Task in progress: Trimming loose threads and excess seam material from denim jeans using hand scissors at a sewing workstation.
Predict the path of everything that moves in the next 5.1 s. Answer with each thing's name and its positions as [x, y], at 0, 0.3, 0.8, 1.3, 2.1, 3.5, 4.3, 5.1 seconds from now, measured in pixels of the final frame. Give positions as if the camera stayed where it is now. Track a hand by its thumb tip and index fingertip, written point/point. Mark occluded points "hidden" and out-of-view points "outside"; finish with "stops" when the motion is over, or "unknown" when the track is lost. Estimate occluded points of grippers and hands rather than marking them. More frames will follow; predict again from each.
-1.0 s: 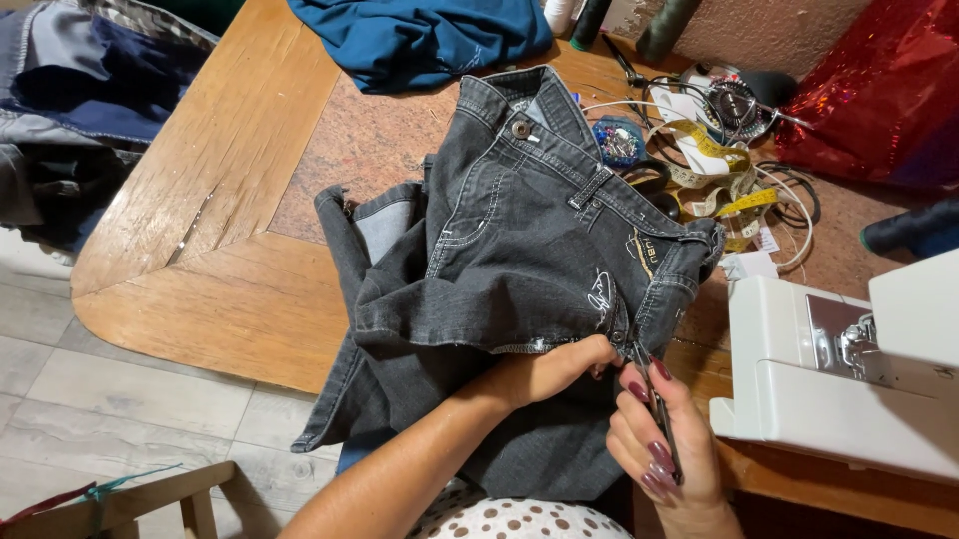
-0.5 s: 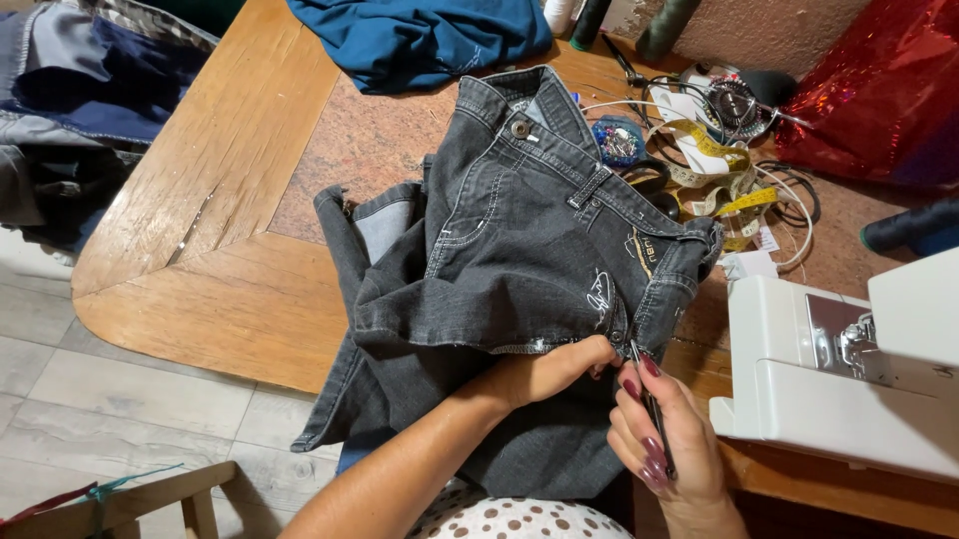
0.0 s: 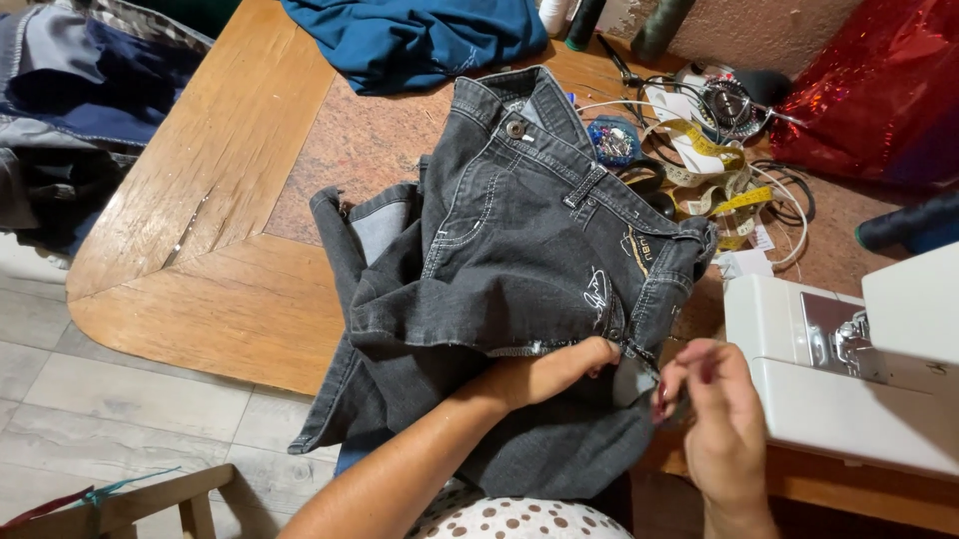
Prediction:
small metal thread scissors: [673, 394] [668, 374] [691, 380] [684, 418] [641, 387] [696, 377] [688, 377] [661, 419]
left hand: [616, 349]/[595, 371] [625, 326]/[616, 319] [619, 322]/[594, 368] [615, 313]/[591, 363] [616, 316]/[595, 361] [614, 318]/[607, 360] [615, 325]/[598, 371] [615, 320]/[610, 369]
right hand: [699, 367]/[682, 363] [642, 365]/[648, 390] [661, 361]/[666, 388] [692, 394]/[647, 391] [646, 351]/[610, 368] [705, 357]/[683, 356] [662, 363]/[673, 380] [652, 373]/[635, 407]

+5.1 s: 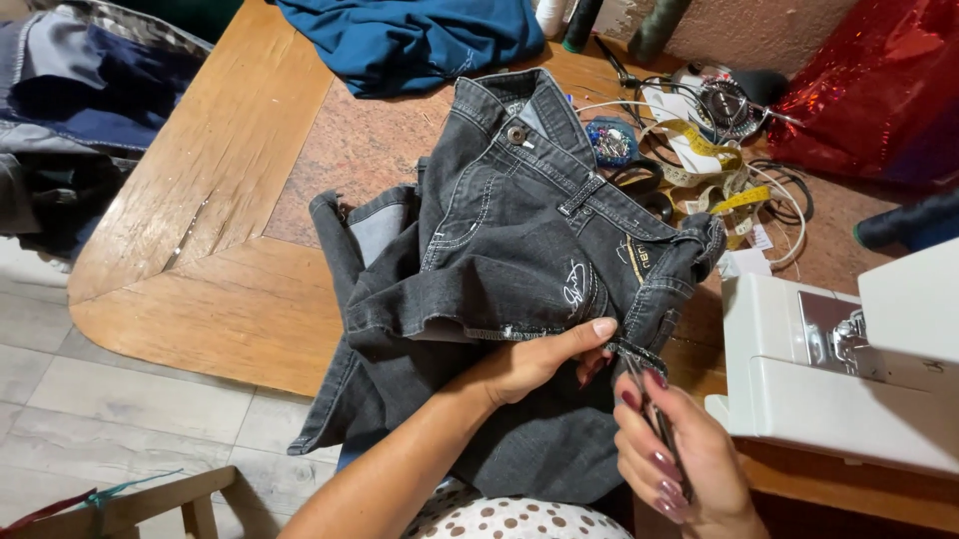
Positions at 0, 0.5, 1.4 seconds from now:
right hand: [646, 373]/[629, 407] [641, 367]/[622, 397] [632, 367]/[614, 396]

